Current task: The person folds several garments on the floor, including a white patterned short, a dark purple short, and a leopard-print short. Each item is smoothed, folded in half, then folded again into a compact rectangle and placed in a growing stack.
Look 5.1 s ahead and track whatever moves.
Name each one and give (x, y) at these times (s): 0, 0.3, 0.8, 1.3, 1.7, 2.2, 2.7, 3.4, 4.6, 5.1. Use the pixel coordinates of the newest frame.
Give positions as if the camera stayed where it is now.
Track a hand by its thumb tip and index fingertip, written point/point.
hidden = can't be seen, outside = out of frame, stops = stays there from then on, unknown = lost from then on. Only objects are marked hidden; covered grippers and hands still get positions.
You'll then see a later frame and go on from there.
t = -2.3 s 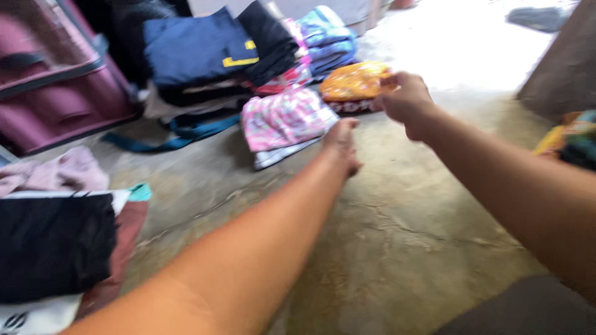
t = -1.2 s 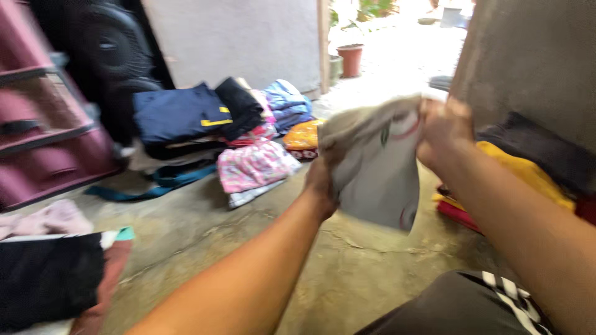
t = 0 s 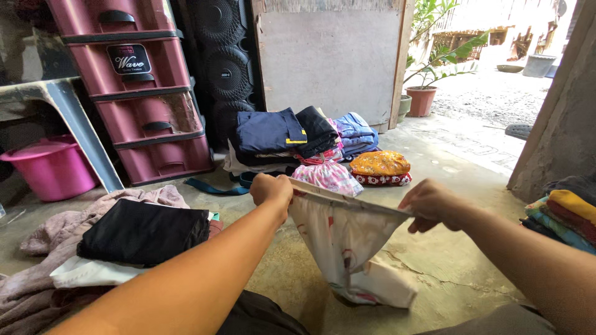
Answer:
white shorts with red fruit print: (346, 242) (339, 201) (342, 224) (323, 221) (332, 211) (338, 207) (377, 205) (357, 267) (366, 263) (347, 209)
left hand: (279, 180)/(275, 183) (269, 148)/(282, 145) (348, 180)/(349, 173) (278, 138)/(275, 140) (270, 155)/(268, 163) (287, 157)/(287, 157) (301, 209)/(303, 205) (290, 261)/(287, 260) (301, 243)/(299, 241) (288, 189)/(287, 178)
right hand: (411, 206)/(402, 210) (405, 150)/(392, 144) (333, 147)/(334, 160) (399, 217)/(396, 217) (417, 182)/(411, 194) (422, 161)/(419, 161) (478, 205)/(464, 212) (417, 266)/(405, 255) (403, 224)/(408, 224) (411, 187)/(404, 179)

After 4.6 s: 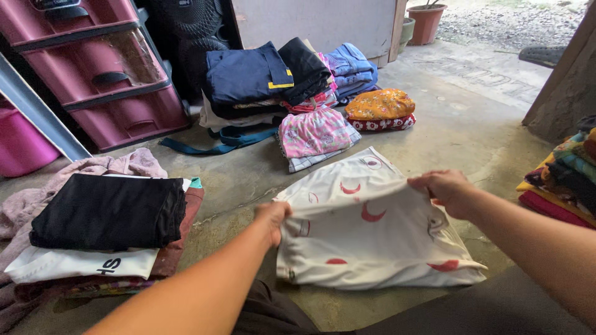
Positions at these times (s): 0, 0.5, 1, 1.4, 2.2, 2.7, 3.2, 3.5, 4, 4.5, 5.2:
white shorts with red fruit print: (368, 228) (345, 172) (342, 186) (346, 178) (372, 149) (358, 223) (358, 216) (354, 215) (358, 217) (355, 219) (362, 220)
left hand: (292, 211)/(290, 207) (270, 151)/(269, 137) (262, 136)/(258, 136) (273, 125)/(268, 125) (274, 133)/(281, 126) (286, 247)/(287, 243) (281, 225)/(277, 214) (283, 223)/(270, 219) (293, 228)/(278, 232) (288, 233)/(277, 225) (277, 232)/(267, 220)
right hand: (411, 182)/(416, 181) (426, 140)/(417, 129) (431, 146)/(424, 133) (446, 140)/(442, 144) (472, 120)/(467, 118) (447, 233)/(446, 228) (440, 229)/(448, 231) (431, 225)/(441, 226) (442, 225)/(448, 222) (432, 235)/(434, 232) (452, 224)/(448, 222)

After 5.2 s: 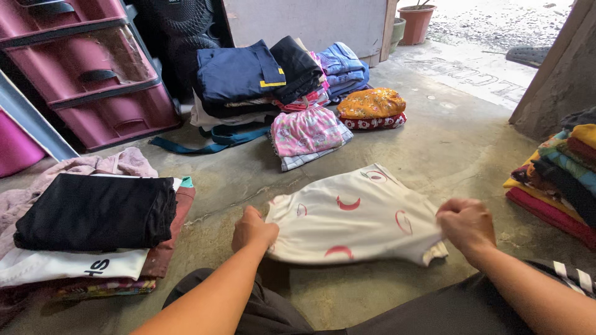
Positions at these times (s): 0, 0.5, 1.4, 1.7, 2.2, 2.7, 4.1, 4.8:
white shorts with red fruit print: (352, 219) (354, 235) (364, 240) (362, 241) (364, 246) (359, 242) (350, 227) (341, 223)
left hand: (268, 232)/(258, 220) (278, 226)/(265, 210) (283, 232)/(287, 229) (284, 233)/(294, 225) (284, 237)/(290, 230) (284, 238)/(294, 225) (290, 228)/(292, 215) (346, 286)/(345, 270)
right hand: (440, 221)/(436, 219) (431, 243)/(431, 235) (416, 182)/(418, 178) (436, 193)/(430, 187) (408, 202)/(403, 199) (417, 196)/(412, 193) (424, 231)/(449, 218) (432, 238)/(428, 230)

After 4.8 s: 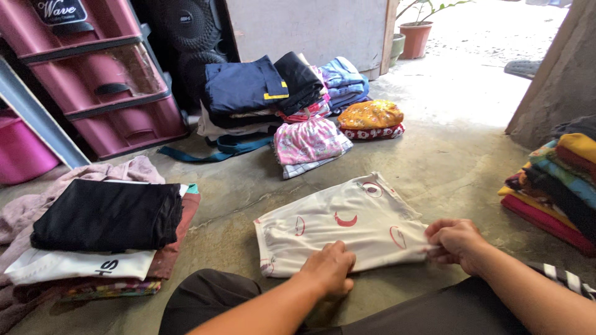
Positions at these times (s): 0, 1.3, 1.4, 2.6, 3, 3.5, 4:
white shorts with red fruit print: (343, 226) (334, 229) (333, 229) (334, 232) (336, 232) (335, 232) (335, 238)
left hand: (347, 286)/(346, 271) (333, 262)/(324, 263) (334, 256)/(326, 260) (318, 260)/(311, 262) (316, 257)/(309, 241) (338, 275)/(347, 264) (381, 288)/(386, 263)
right hand: (430, 242)/(426, 233) (400, 240)/(403, 241) (401, 236)/(405, 236) (405, 246)/(410, 233) (409, 247)/(421, 225) (410, 252)/(414, 246) (406, 234)/(422, 241)

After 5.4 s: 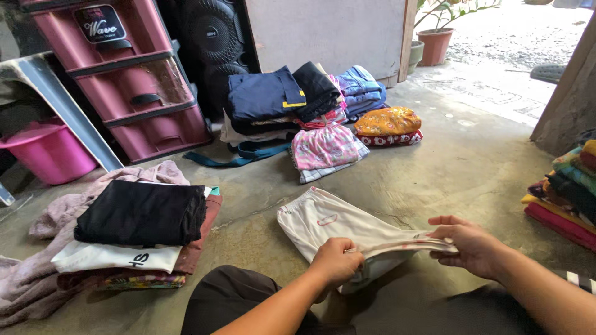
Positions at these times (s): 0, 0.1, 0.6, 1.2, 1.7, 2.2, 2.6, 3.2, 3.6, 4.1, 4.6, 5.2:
white shorts with red fruit print: (354, 237) (354, 238) (337, 242) (332, 236) (316, 225) (324, 225) (341, 177) (354, 192) (336, 140) (318, 141) stops
dark purple shorts: (586, 128) (586, 128) (586, 128) (586, 128) (586, 128) (586, 128) (586, 128) (586, 128) (586, 128) (586, 128) (586, 128) outside
left hand: (358, 262)/(355, 264) (361, 258)/(358, 261) (317, 240)/(320, 242) (294, 208)/(296, 211) (279, 224)/(273, 218) (260, 205)/(268, 214) (260, 203)/(313, 221) (318, 187)/(336, 184) (311, 142)/(318, 135) (358, 152)/(355, 155) (520, 116)/(512, 122) (502, 112)/(492, 122)
right hand: (433, 233)/(429, 227) (433, 226)/(426, 222) (379, 212)/(365, 203) (326, 194)/(327, 198) (335, 241)/(303, 234) (328, 205)/(320, 207) (366, 170)/(340, 169) (370, 183)/(355, 180) (351, 135)/(344, 128) (377, 157)/(378, 151) (524, 124)/(548, 118) (584, 83)/outside

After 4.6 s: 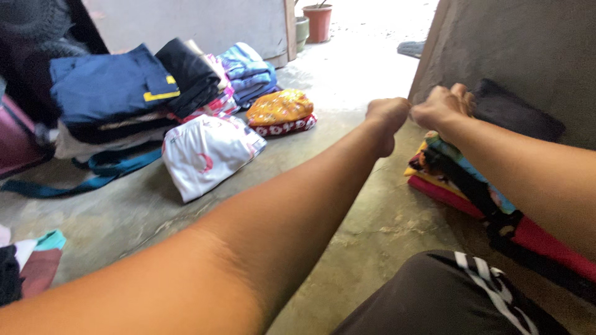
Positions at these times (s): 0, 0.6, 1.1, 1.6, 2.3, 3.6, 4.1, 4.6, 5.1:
dark purple shorts: (514, 112) (523, 85) (286, 238) (208, 280) (210, 274) (178, 269) (186, 242) (208, 233) (295, 223)
left hand: (410, 106)/(404, 111) (394, 103)/(386, 113) (235, 175)/(261, 176) (192, 219)/(203, 224) (175, 187)/(189, 180) (170, 117)/(166, 105) (100, 142)/(92, 133) (87, 187)/(93, 193) (146, 130)/(157, 152)
right hand: (413, 111)/(432, 102) (458, 68)/(468, 58) (313, 156)/(325, 168) (238, 215)/(219, 216) (243, 158)/(224, 157) (175, 133)/(197, 114) (262, 173)/(268, 174) (340, 133)/(333, 149) (312, 80)/(291, 88)

